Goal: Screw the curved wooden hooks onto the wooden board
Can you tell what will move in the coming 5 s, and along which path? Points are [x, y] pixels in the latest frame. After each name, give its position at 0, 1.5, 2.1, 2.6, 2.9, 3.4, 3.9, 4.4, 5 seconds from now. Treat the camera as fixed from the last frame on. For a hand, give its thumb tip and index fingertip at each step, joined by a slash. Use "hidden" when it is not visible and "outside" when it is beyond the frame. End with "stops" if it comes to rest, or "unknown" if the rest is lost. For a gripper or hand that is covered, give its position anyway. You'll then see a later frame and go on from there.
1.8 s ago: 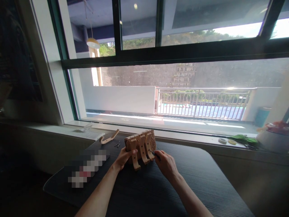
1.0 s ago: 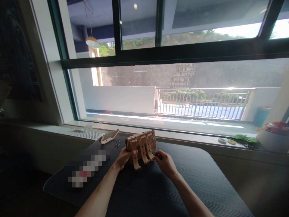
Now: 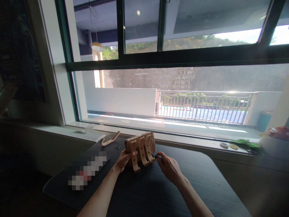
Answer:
wooden board with curved hooks: [141, 149] [141, 149] [140, 149] [141, 150] [141, 149] [141, 150] [141, 149] [141, 150] [146, 155]
right hand: [160, 159]/[157, 156] [158, 160]/[158, 154] [159, 156]/[158, 157] [161, 153]/[159, 156] [160, 158]/[160, 152] [160, 154]/[158, 158] [159, 156]/[158, 156] [160, 158]/[159, 154] [158, 153]/[161, 155]

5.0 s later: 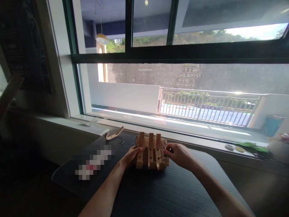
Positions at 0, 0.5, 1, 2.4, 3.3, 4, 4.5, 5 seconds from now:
wooden board with curved hooks: [151, 152] [149, 155] [153, 160] [153, 173] [153, 173] stops
small dark-handled screwdriver: [168, 152] [155, 146] [157, 152] [146, 156] [145, 157] [149, 156] [145, 157] [144, 155]
left hand: [143, 148]/[145, 147] [139, 146]/[135, 148] [141, 144]/[142, 142] [141, 164]/[140, 158] [139, 160]/[142, 161] stops
right hand: [165, 151]/[167, 153] [156, 146]/[157, 147] [159, 155]/[160, 155] [149, 155]/[148, 156] [143, 153]/[146, 153] [149, 161]/[149, 154] [144, 155]/[149, 153] [140, 151]/[146, 151]

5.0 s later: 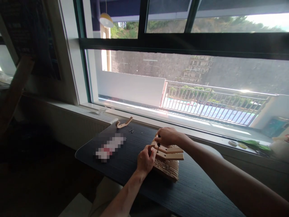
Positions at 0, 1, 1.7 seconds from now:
right hand: [156, 139]/[161, 140] [162, 144]/[165, 144] [164, 149]/[161, 144]

